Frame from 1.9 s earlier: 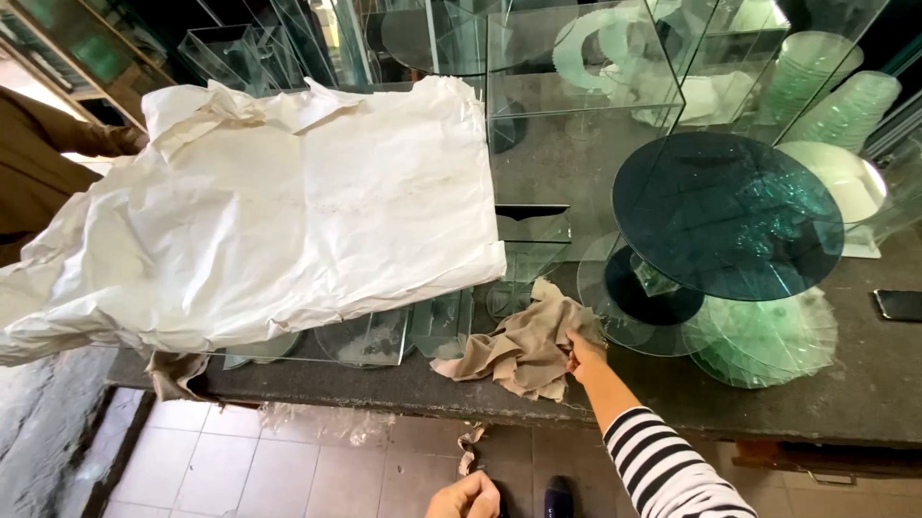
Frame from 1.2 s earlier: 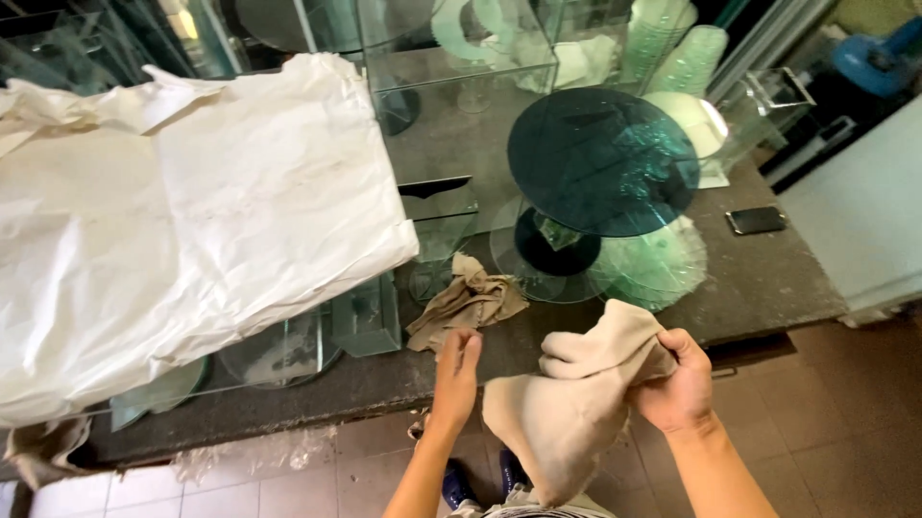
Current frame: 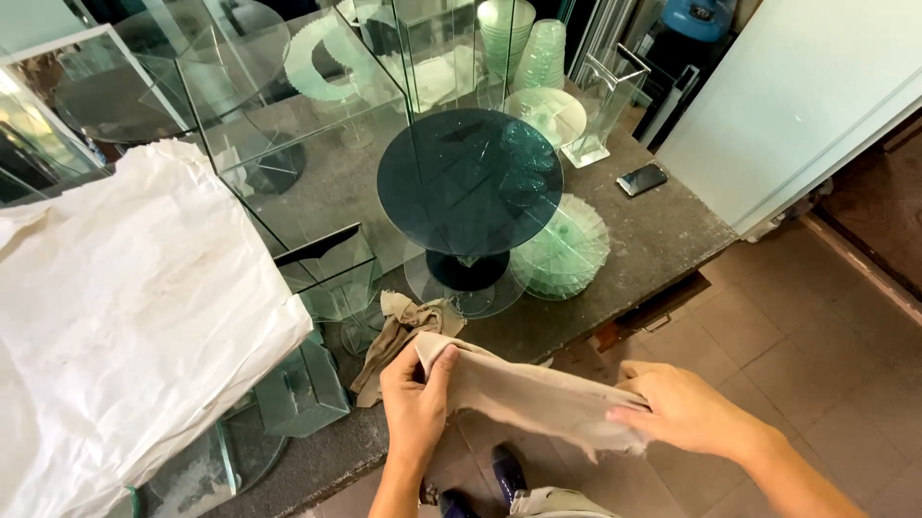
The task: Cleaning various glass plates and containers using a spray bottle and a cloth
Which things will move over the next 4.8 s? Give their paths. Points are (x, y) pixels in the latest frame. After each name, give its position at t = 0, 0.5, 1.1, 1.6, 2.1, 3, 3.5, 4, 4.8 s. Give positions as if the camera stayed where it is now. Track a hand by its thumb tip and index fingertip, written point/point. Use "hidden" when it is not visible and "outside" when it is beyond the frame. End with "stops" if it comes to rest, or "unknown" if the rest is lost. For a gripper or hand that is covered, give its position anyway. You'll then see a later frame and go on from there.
beige cleaning cloth: (533, 396) (544, 357) (511, 171) (513, 209) (512, 215) (551, 177) (477, 167) (602, 216) (669, 270)
dark round glass pedestal stand: (470, 183) (470, 183) (467, 186) (476, 172) (484, 173) (485, 176) (486, 175) (469, 192) (470, 222)
left hand: (453, 346)/(455, 351) (567, 424)/(577, 392) (458, 243)/(424, 235) (457, 241)/(433, 227) (464, 239)/(455, 229) (423, 238)/(419, 226) (420, 248)/(445, 226) (450, 225)/(418, 227) (480, 280)/(457, 275)
right hand: (606, 412)/(638, 417) (551, 394)/(562, 340) (509, 149)/(481, 117) (517, 206)/(463, 200) (497, 224)/(447, 205) (590, 169)/(532, 165) (463, 216)/(406, 204) (636, 216)/(599, 233) (699, 269)/(671, 281)

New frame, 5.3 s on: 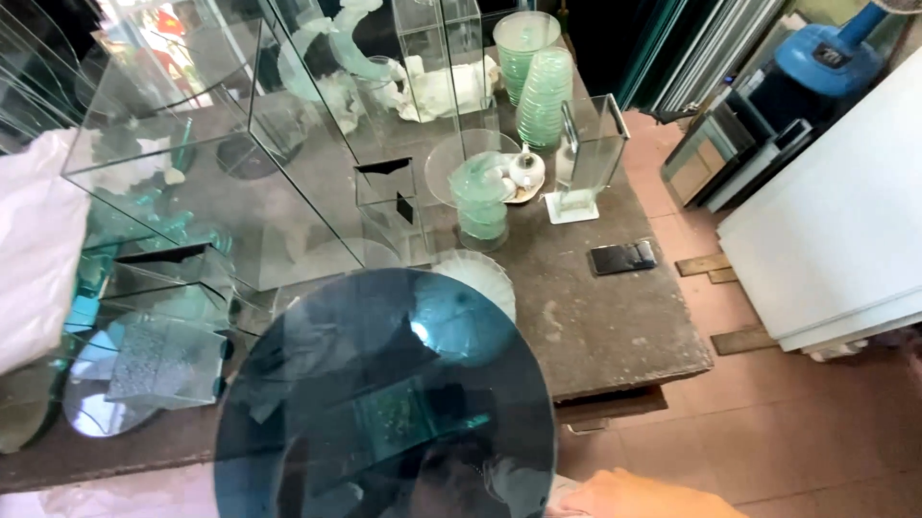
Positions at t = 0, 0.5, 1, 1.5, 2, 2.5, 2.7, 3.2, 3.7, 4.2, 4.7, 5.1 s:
beige cleaning cloth: (565, 498) (774, 459) (806, 347) (632, 275) (627, 272) (633, 278) (661, 331) (680, 300) (667, 273) (707, 265) (660, 278) (650, 277)
dark round glass pedestal stand: (449, 333) (636, 383) (622, 317) (610, 324) (616, 320) (617, 321) (616, 306) (620, 310) (617, 314) (611, 321) stops
black smartphone: (622, 258) (622, 258) (622, 258) (622, 258) (622, 258) (622, 258) (622, 258) (622, 258) (622, 258) (622, 258) (623, 260) (638, 238)
right hand: outside (784, 475)/(777, 480) (841, 367)/(815, 362) (588, 288)/(572, 242) (596, 266)/(584, 222) (609, 264)/(604, 226) (649, 333)/(629, 278) (649, 301)/(633, 257) (640, 270)/(629, 223) (709, 243)/(689, 219) (649, 262)/(635, 224) (644, 247)/(661, 228)

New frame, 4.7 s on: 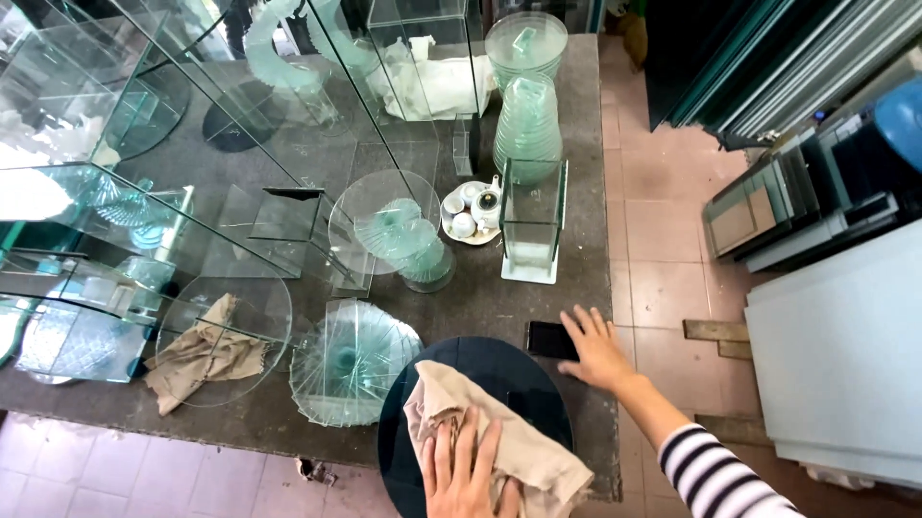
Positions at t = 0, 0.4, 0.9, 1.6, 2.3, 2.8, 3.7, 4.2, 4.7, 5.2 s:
beige cleaning cloth: (490, 439) (490, 430) (469, 426) (530, 400) outside (460, 458) (516, 485) (455, 414) (512, 406) (578, 382)
dark round glass pedestal stand: (475, 436) (475, 436) (475, 436) (475, 421) outside outside outside outside stops
black smartphone: (556, 341) (583, 319) (584, 305) stops
left hand: (517, 474)/(499, 420) (515, 460)/(497, 422) (453, 457)/(456, 408) outside/(456, 495) (378, 496)/outside (361, 489)/outside (367, 475)/outside (430, 450)/(441, 489) (458, 457)/(458, 494) (463, 453)/(466, 493)
right hand: (564, 365)/(564, 313) (575, 339)/(605, 320) (496, 410)/(494, 356) (477, 372)/(482, 368) outside/(496, 513) (483, 475)/(456, 467) (542, 456)/(506, 459) (466, 438)/(455, 429) (483, 423)/(504, 407) (555, 376)/(560, 369)

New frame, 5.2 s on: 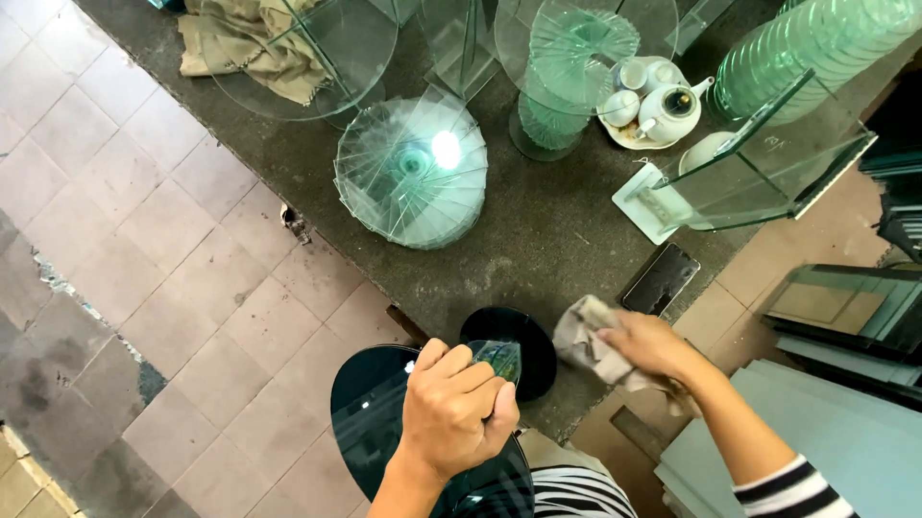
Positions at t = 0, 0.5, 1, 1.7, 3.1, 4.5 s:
beige cleaning cloth: (605, 348) (565, 296) (552, 302) (719, 379) (562, 475) hidden
dark round glass pedestal stand: (429, 446) (432, 449) (428, 430) (534, 373) stops
left hand: (508, 375)/(481, 413) (506, 377)/(483, 406) (478, 339)/(464, 377) (551, 239)/(544, 236) (397, 237)/(398, 208) outside
right hand: (596, 332)/(601, 327) (497, 316)/(501, 299) (552, 331)/(557, 287) (753, 414)/(747, 322) (510, 435)/(557, 345) unknown

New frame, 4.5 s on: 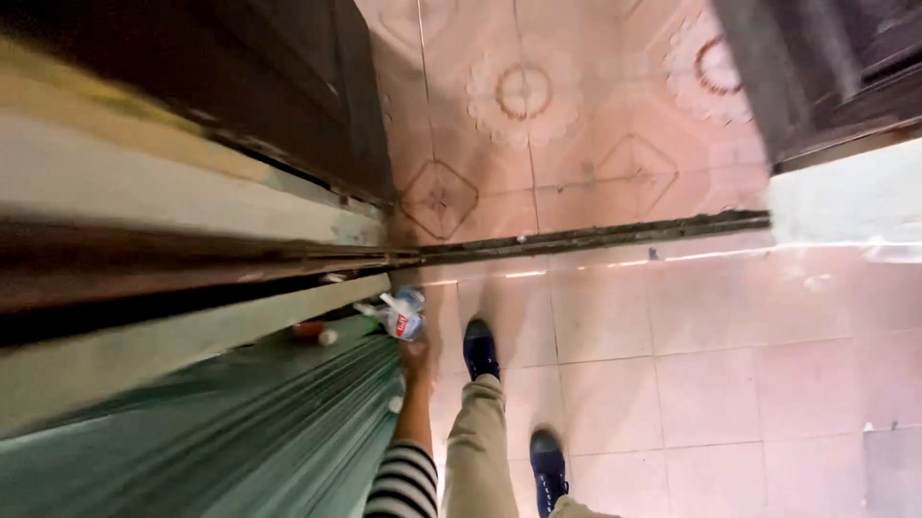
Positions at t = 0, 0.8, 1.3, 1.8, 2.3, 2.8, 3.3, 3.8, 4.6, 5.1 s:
blue spray bottle with white trigger: (409, 305) hidden hidden outside outside outside outside outside outside outside
left hand: (441, 334)/(415, 337) (486, 354)/(473, 350) unknown

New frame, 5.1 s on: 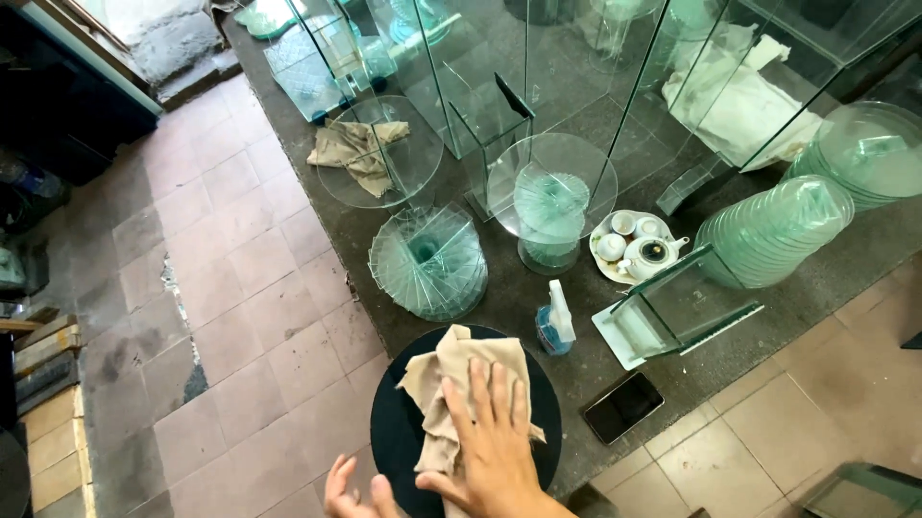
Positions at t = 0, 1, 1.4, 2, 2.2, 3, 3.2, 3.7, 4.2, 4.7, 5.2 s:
beige cleaning cloth: (464, 400) (582, 468) (507, 366) (534, 378) (485, 346) (508, 358) (546, 412) (555, 432) (563, 380) (565, 399) (534, 362)
dark round glass pedestal stand: (465, 424) (467, 440) (465, 420) (439, 411) (439, 411) (451, 402) (451, 405) (478, 410) (494, 415) (493, 414) (498, 406)
left hand: (373, 472)/(353, 467) (436, 381)/(412, 357) (435, 374)/(410, 353) (427, 368)/(401, 353) (428, 369)/(401, 352) (433, 363)/(408, 350) (433, 365)/(409, 352) (443, 367)/(416, 352) stops
right hand: (409, 485)/(445, 380) (585, 477)/(582, 441) (493, 408)/(487, 384) (519, 420)/(504, 398) (479, 395)/(466, 375) (487, 402)/(481, 384) (506, 455)/(498, 437) (525, 474)/(505, 470) (519, 427)/(511, 399) (534, 456)/(518, 425) (493, 388)/(483, 379)

